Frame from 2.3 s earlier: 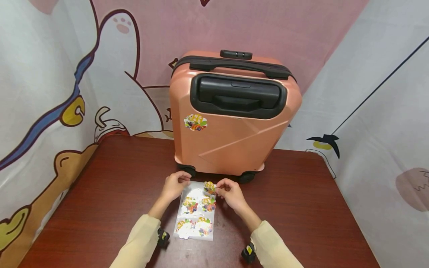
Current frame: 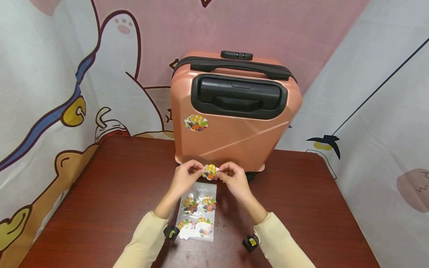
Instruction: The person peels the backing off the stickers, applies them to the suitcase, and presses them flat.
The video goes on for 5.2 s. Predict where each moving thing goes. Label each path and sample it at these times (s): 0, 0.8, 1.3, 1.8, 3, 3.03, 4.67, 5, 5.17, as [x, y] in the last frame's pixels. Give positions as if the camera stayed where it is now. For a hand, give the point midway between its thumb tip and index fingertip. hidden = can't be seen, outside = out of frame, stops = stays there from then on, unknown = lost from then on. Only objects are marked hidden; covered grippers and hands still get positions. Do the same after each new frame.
colorful fruit sticker: [210, 172] [213, 159] [215, 151] [218, 144] [222, 131] [222, 131] [223, 125] stops
left hand: [208, 170] [210, 157] [213, 149] [215, 141] [220, 130] [220, 130] [221, 126] unknown
right hand: [222, 173] [224, 161] [226, 153] [228, 145] [231, 132] [231, 132] [233, 126] stops

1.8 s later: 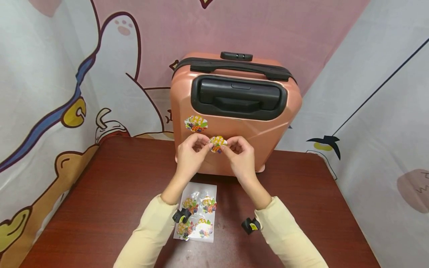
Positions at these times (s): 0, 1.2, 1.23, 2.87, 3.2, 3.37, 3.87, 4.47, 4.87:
colorful fruit sticker: [218, 144] [222, 132] [222, 131] [223, 126] stops
left hand: [215, 142] [220, 131] [220, 130] [221, 126] unknown
right hand: [228, 145] [231, 133] [231, 133] [233, 126] [233, 126] [232, 126] [233, 126] [234, 127] [238, 127]

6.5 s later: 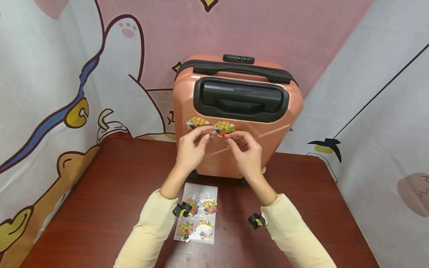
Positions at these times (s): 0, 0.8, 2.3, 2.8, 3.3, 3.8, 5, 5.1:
right hand: [234, 137] [231, 137] [227, 132] [227, 130] [229, 136] [234, 127] [244, 130] [243, 131]

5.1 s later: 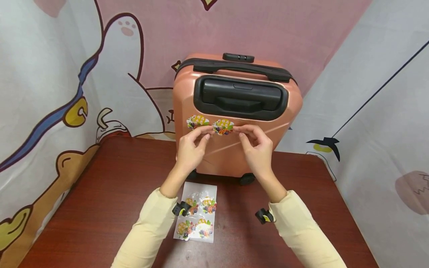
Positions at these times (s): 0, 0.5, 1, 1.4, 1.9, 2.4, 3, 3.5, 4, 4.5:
left hand: [216, 131] [216, 134] [212, 140] [207, 145] [201, 151] [194, 160] [191, 177] [187, 190] [186, 195] [187, 197]
right hand: [243, 130] [244, 133] [243, 139] [241, 148] [237, 159] [230, 173] [224, 188] [224, 197] [223, 200] [222, 201]

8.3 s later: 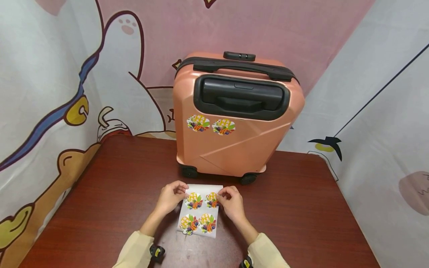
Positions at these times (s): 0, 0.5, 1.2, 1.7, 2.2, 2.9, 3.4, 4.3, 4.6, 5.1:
colorful fruit sticker: [213, 200] [213, 200] [213, 200] [212, 202] [211, 201] [213, 199] [214, 198] [216, 193] [216, 193] [213, 190]
left hand: [192, 193] [192, 192] [192, 190] [192, 190] [191, 189] [189, 188] [188, 189] [192, 184] [201, 185] [210, 189]

